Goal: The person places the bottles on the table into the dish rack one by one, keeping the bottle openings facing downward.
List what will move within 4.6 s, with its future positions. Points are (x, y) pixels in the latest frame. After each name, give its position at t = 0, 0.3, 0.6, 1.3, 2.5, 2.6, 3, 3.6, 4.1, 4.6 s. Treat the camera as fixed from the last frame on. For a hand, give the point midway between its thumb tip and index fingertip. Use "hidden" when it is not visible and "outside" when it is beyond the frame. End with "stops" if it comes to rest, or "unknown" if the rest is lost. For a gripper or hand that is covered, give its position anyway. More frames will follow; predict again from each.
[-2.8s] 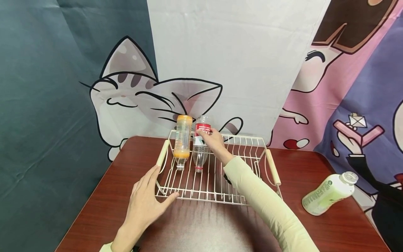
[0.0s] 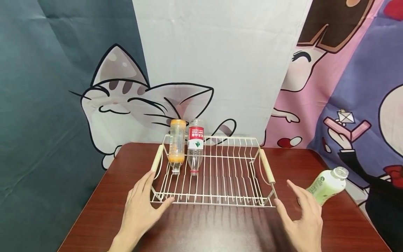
light green labeled plastic bottle: (324, 188) (324, 188) (324, 188) (324, 188) (319, 189) (319, 189) (317, 188) (319, 183) (312, 182) (287, 185)
left hand: (162, 186) (162, 186) (162, 186) (162, 186) (162, 185) (162, 185) (162, 185) (159, 181) (158, 180) (177, 180)
right hand: (283, 192) (293, 195) (316, 197) (333, 196) (317, 192) (316, 193) (315, 192) (316, 186) (313, 184) (291, 185)

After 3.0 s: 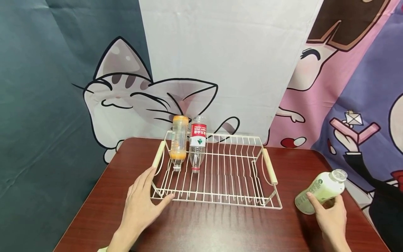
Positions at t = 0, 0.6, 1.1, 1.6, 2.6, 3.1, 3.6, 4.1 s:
light green labeled plastic bottle: (321, 191) (323, 187) (317, 186) (291, 189) (241, 201) (240, 205) (237, 203) (234, 183)
left hand: (163, 182) (159, 178) (159, 177) (178, 178) (222, 202) (225, 206) (222, 205) (212, 191)
right hand: (318, 195) (320, 189) (316, 187) (295, 188) (244, 197) (240, 202) (237, 199) (280, 182)

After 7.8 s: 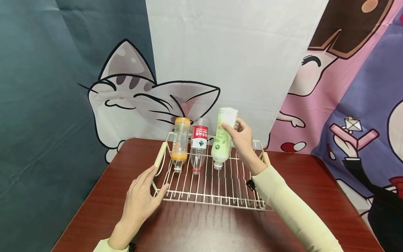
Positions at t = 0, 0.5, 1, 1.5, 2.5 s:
light green labeled plastic bottle: (224, 137) (221, 140) (219, 145) stops
right hand: (226, 121) (222, 125) (220, 130) stops

